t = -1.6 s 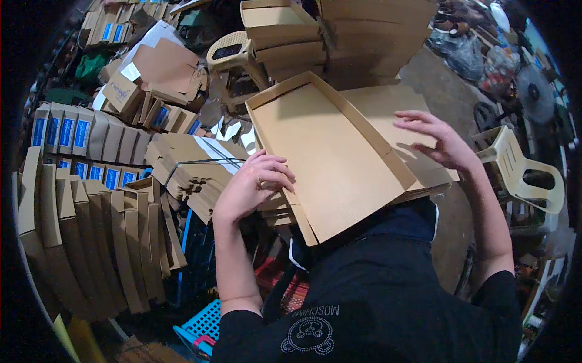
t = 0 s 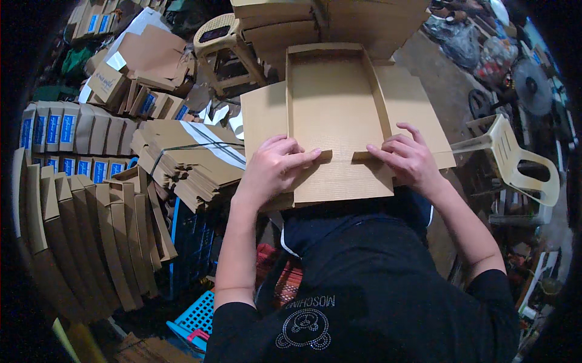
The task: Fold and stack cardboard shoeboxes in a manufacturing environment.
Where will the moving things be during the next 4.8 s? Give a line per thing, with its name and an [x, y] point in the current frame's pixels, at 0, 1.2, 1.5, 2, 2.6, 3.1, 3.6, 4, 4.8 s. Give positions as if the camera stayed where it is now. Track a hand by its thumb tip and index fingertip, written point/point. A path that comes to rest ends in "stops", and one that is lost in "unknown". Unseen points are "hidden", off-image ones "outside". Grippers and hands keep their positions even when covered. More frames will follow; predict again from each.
folded cardboard shoebox lid: [335, 118] [334, 106] [335, 105] [334, 104] [356, 130] [330, 138] [317, 134] [320, 129] [331, 105]
left hand: [308, 167]/[320, 149] [318, 144]/[307, 137] [321, 162]/[312, 159] [324, 160]/[307, 160] [284, 174]/[303, 166] [320, 183]/[332, 173] [260, 149]/[273, 142] [323, 208]/[316, 174] [287, 175]/[277, 131]
right hand: [386, 161]/[368, 145] [366, 153]/[366, 140] [370, 161]/[366, 152] [362, 158]/[373, 154] [354, 205]/[344, 167] [377, 181]/[380, 169] [408, 152]/[395, 135] [385, 178]/[394, 160] [382, 173]/[389, 157]

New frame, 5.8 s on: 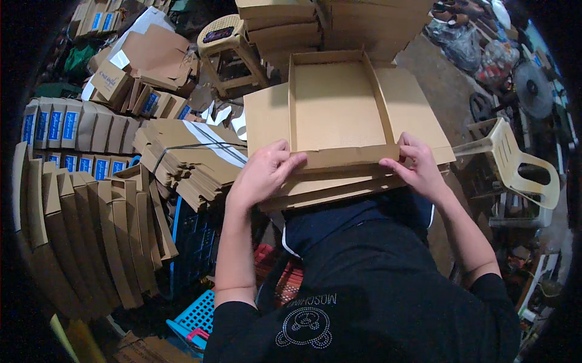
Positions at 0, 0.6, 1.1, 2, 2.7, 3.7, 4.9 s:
left hand: [304, 162]/[293, 163] [305, 149]/[298, 138] [320, 162]/[320, 157] [339, 159]/[334, 155] [331, 159]/[315, 156] [328, 159]/[309, 159] [328, 160]/[322, 157]
right hand: [383, 162]/[391, 157] [378, 152]/[384, 140] [376, 165]/[367, 148] [347, 162]/[356, 156] [374, 156]/[382, 151] [368, 155]/[376, 152] [351, 158]/[354, 152]

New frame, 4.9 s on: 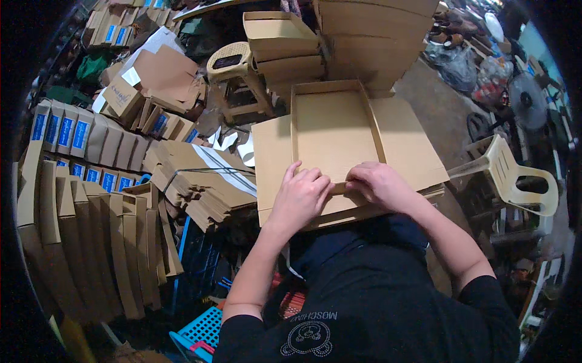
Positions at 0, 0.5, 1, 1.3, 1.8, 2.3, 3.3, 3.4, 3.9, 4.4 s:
folded cardboard shoebox lid: [335, 133] [335, 133] [334, 132] [333, 135] [335, 135] [336, 135] [336, 137] [338, 134] [328, 95] [306, 67]
left hand: [331, 187]/[324, 184] [335, 184]/[323, 183] [336, 187]/[312, 188] [334, 190]/[312, 188] [317, 196]/[304, 176] [309, 194]/[302, 185] [303, 173]/[294, 161] [300, 171]/[293, 158] [305, 187]/[273, 129] [318, 168]/[273, 112]
right hand: [352, 185]/[355, 180] [355, 188]/[353, 180] [356, 185]/[368, 180] [357, 186]/[368, 181] [369, 193]/[375, 175] [387, 186]/[388, 177] [381, 161]/[385, 154] [384, 165]/[385, 156] [396, 149]/[396, 129] [382, 165]/[381, 146]

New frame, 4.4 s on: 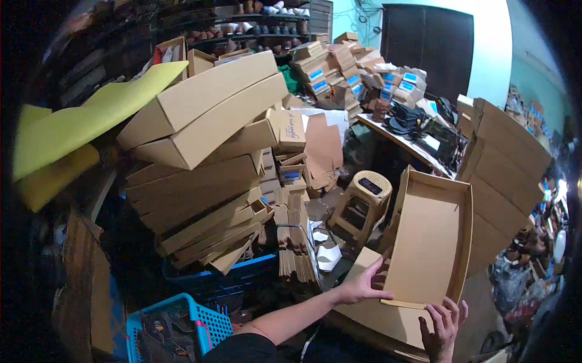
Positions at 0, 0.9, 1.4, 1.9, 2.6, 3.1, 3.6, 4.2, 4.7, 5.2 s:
folded cardboard shoebox lid: [429, 238] [471, 95] [206, 11] [164, 91] [169, 89] [166, 92] [166, 97] [144, 95] [151, 85] [155, 82]
folded cardboard shoebox lid: [195, 95] [195, 95] [195, 95] [195, 95] [195, 95] [195, 95] [195, 95] [178, 121] [173, 112] [171, 108]
folded cardboard shoebox lid: [214, 125] [214, 125] [214, 125] [214, 125] [214, 125] [214, 125] [214, 125] [190, 149] [186, 137] [184, 133]
left hand: [390, 298]/[391, 248] [385, 307]/[388, 293] [390, 305]/[392, 292] stops
right hand: [423, 320]/[432, 307] [492, 216]/[496, 206] [334, 9]/outside [238, 55]/[215, 37] [252, 68]/[213, 24] [254, 79]/[216, 25] [261, 84]/[214, 26] [239, 157]/[192, 42] [223, 165]/[205, 54] [218, 144]/[204, 58]

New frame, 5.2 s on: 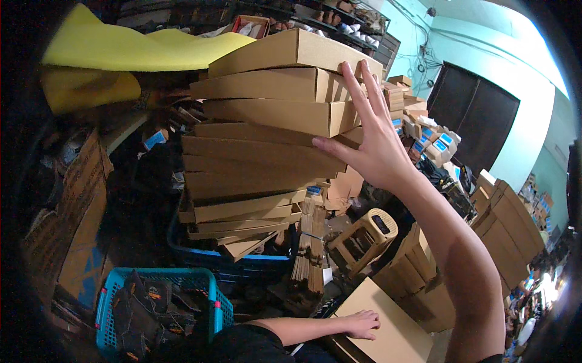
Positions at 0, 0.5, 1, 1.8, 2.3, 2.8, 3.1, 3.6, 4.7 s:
folded cardboard shoebox lid: [295, 54] [292, 57] [303, 45] stops
flat die-cut cardboard sheet: [384, 324] [384, 324] [384, 324] [380, 335] [378, 341] [378, 343] [379, 344] [385, 341] [414, 322]
folded cardboard shoebox lid: [287, 86] [284, 89] [294, 76] stops
folded cardboard shoebox lid: [291, 116] [288, 119] [352, 125] stops
right hand: [318, 142]/[346, 63] [317, 152]/[344, 70] [336, 166]/[371, 84] [371, 353]/[386, 340] [366, 359]/[383, 345] outside/[381, 350] outside outside [450, 357]/[456, 349]

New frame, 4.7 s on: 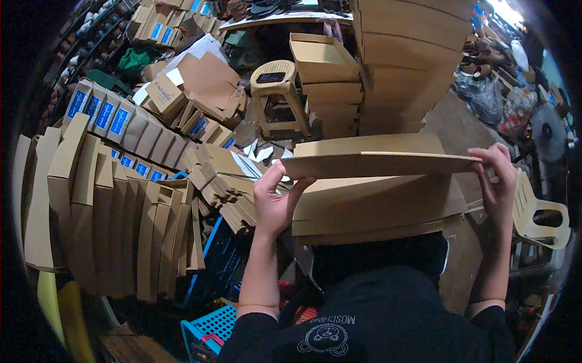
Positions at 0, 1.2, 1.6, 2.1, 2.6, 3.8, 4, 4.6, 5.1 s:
flat die-cut cardboard sheet: [377, 164] [386, 152] [394, 168] [397, 147] [413, 194] [379, 185] [377, 187] [382, 182] [388, 175]
left hand: [311, 176]/[305, 170] [310, 175]/[299, 166] [322, 187]/[312, 182] [319, 184]/[322, 173] [322, 181]/[324, 164] [314, 186]/[324, 172] [299, 179]/[320, 166] [298, 205]/[310, 181] [328, 205]/[337, 185]
right hand: [474, 163]/[474, 151] [480, 163]/[489, 145] [460, 162]/[470, 150] [437, 91]/[447, 87] [412, 134]/[417, 133] [406, 242]/[407, 216] [415, 222]/[413, 210] [445, 193]/[451, 170] [456, 192]/[450, 179]

